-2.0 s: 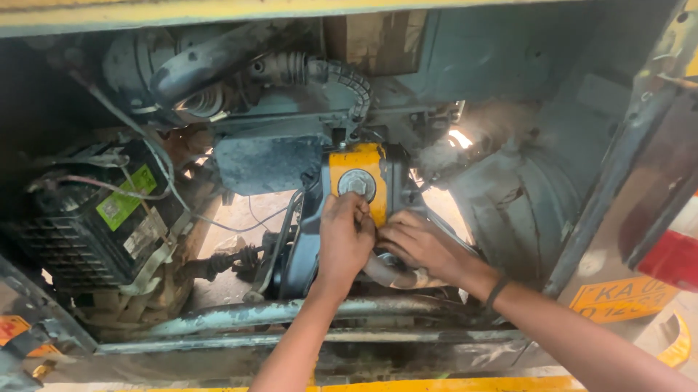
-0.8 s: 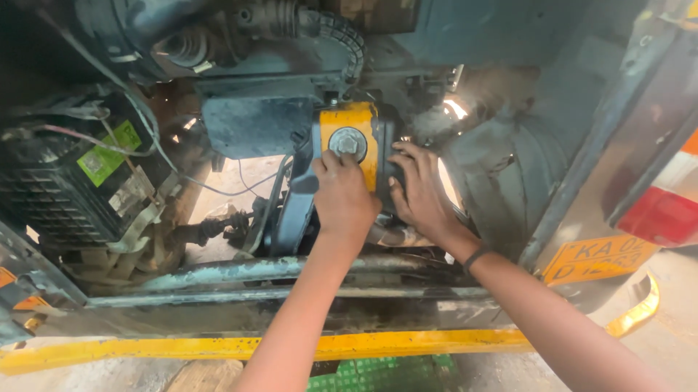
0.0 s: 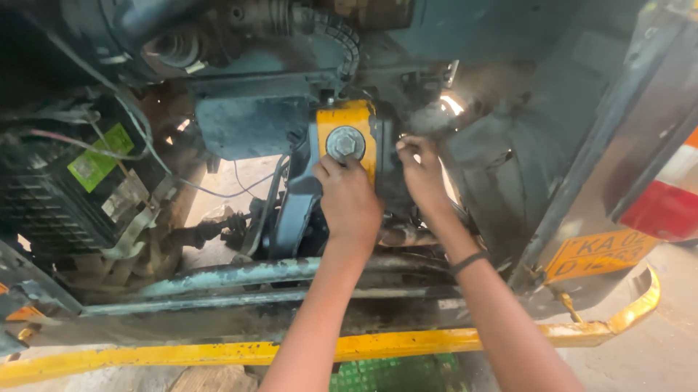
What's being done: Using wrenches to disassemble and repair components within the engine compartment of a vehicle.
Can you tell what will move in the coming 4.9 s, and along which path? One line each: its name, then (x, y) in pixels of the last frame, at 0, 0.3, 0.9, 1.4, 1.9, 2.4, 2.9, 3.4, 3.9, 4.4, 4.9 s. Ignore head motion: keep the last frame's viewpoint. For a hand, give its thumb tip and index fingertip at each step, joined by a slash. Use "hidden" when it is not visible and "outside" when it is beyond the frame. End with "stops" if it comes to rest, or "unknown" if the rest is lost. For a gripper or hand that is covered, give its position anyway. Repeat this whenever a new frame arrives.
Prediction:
right hand: (398, 151)/(401, 142) (395, 153)/(406, 144) (393, 157)/(405, 145) (390, 158)/(402, 143) (391, 157)/(403, 145) (389, 159)/(402, 145) (389, 161)/(402, 147) stops

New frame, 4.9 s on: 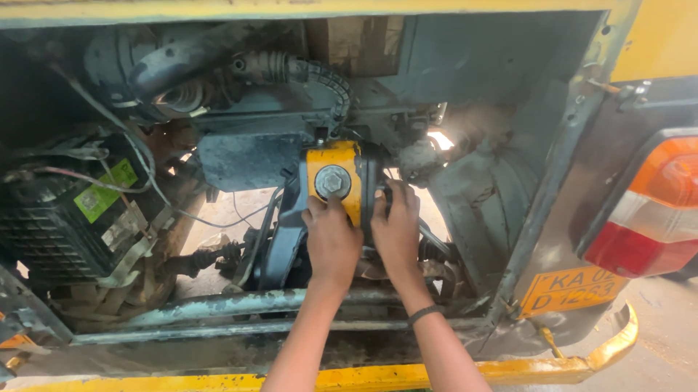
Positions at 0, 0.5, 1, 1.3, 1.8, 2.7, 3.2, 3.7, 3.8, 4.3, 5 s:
left hand: (346, 227)/(337, 206) (347, 228)/(337, 205) (336, 224)/(327, 215) (331, 222)/(307, 226) (343, 224)/(313, 226) (350, 224)/(319, 211) (353, 218)/(319, 209) (342, 183)/(334, 169) (353, 179)/(346, 155) (366, 184)/(356, 153) (362, 183)/(353, 152)
right hand: (380, 197)/(390, 182) (382, 197)/(391, 181) (381, 196)/(391, 180) (381, 198)/(390, 183) (378, 200)/(388, 185) (382, 198)/(392, 183) (381, 205)/(386, 194) (352, 224)/(346, 238) (345, 220)/(337, 235) (355, 224)/(347, 234) (360, 224)/(357, 227)

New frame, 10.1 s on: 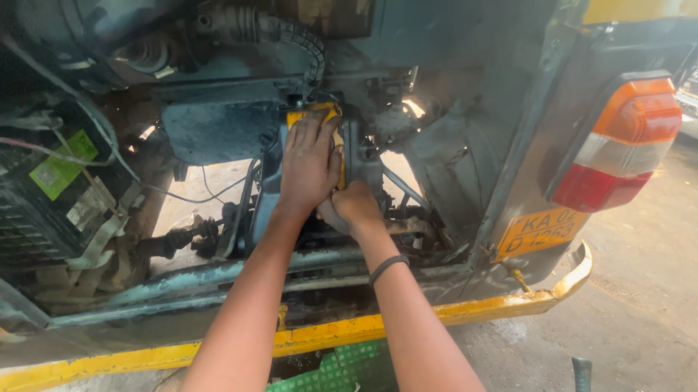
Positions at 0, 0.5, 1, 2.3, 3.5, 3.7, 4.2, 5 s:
left hand: (338, 149)/(335, 117) (337, 147)/(336, 117) (336, 147)/(336, 116) (309, 202)/(313, 182) (318, 208)/(318, 199) (318, 209)/(319, 200) (305, 210)/(304, 198) outside
right hand: (331, 192)/(330, 200) (339, 189)/(345, 192) (337, 189)/(342, 193) (354, 171)/(359, 162) (370, 182)/(367, 193) (370, 183)/(369, 195) (374, 184)/(371, 191) outside

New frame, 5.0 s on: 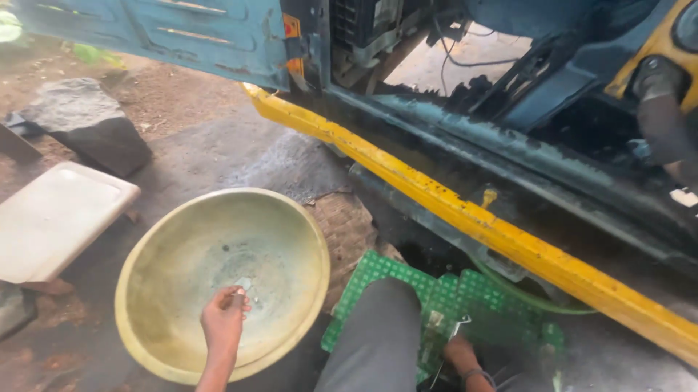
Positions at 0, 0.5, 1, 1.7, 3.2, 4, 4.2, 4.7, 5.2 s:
silver offset ring spanner: (446, 354) (412, 313) (590, 366) outside outside (593, 351) (548, 149) (441, 35) (439, 59)
long silver ring spanner: hidden hidden outside outside outside outside (588, 336) (505, 129) (519, 119)
left hand: (245, 296)/(246, 289) (423, 293)/(440, 282) (606, 373)/(578, 382) outside outside (587, 324)/(565, 338) (511, 152)/(505, 168) (461, 67)/(462, 74) (456, 90)/(453, 89)
right hand: (446, 345)/(452, 344) (444, 300)/(439, 309) outside outside outside outside (625, 371)/(618, 314) (542, 91)/(542, 85) (572, 87)/(577, 88)

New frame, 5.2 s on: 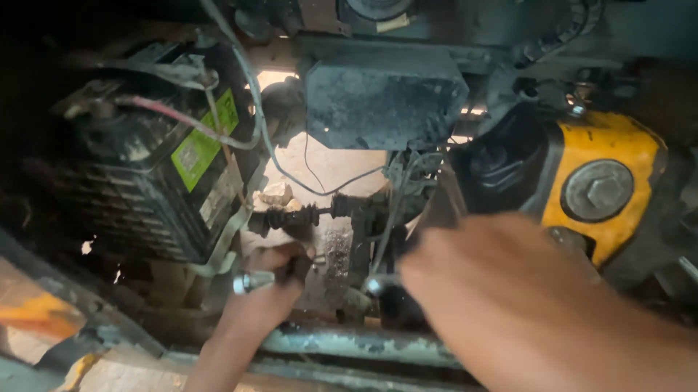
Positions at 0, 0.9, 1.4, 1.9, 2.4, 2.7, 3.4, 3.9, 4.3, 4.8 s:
silver offset ring spanner: (273, 277) (296, 274) (298, 273) (298, 274) (299, 266) (297, 259) (294, 259) (289, 256) (283, 263) (272, 264)
long silver ring spanner: (393, 282) (391, 285) (399, 279) (390, 281) (377, 277) (374, 280) (377, 281) (368, 275) (366, 269) (367, 277)
left hand: (306, 258)/(301, 251) (321, 266)/(317, 258) (322, 264)/(317, 263) (323, 262)/(318, 261) (321, 271)/(316, 270) (316, 282)/(314, 277) (316, 285)/(313, 281) (309, 276)/(304, 281) (299, 290)/(300, 290) (302, 289)/(298, 296)
right hand: (449, 306)/(452, 300) (400, 288)/(401, 289) (406, 279)/(400, 273) (395, 269)/(394, 277) (377, 272)/(362, 275) (376, 278)/(361, 268) (375, 288)/(370, 263) (374, 286)/(360, 256) (378, 283)/(355, 248) (381, 289)/(350, 257)

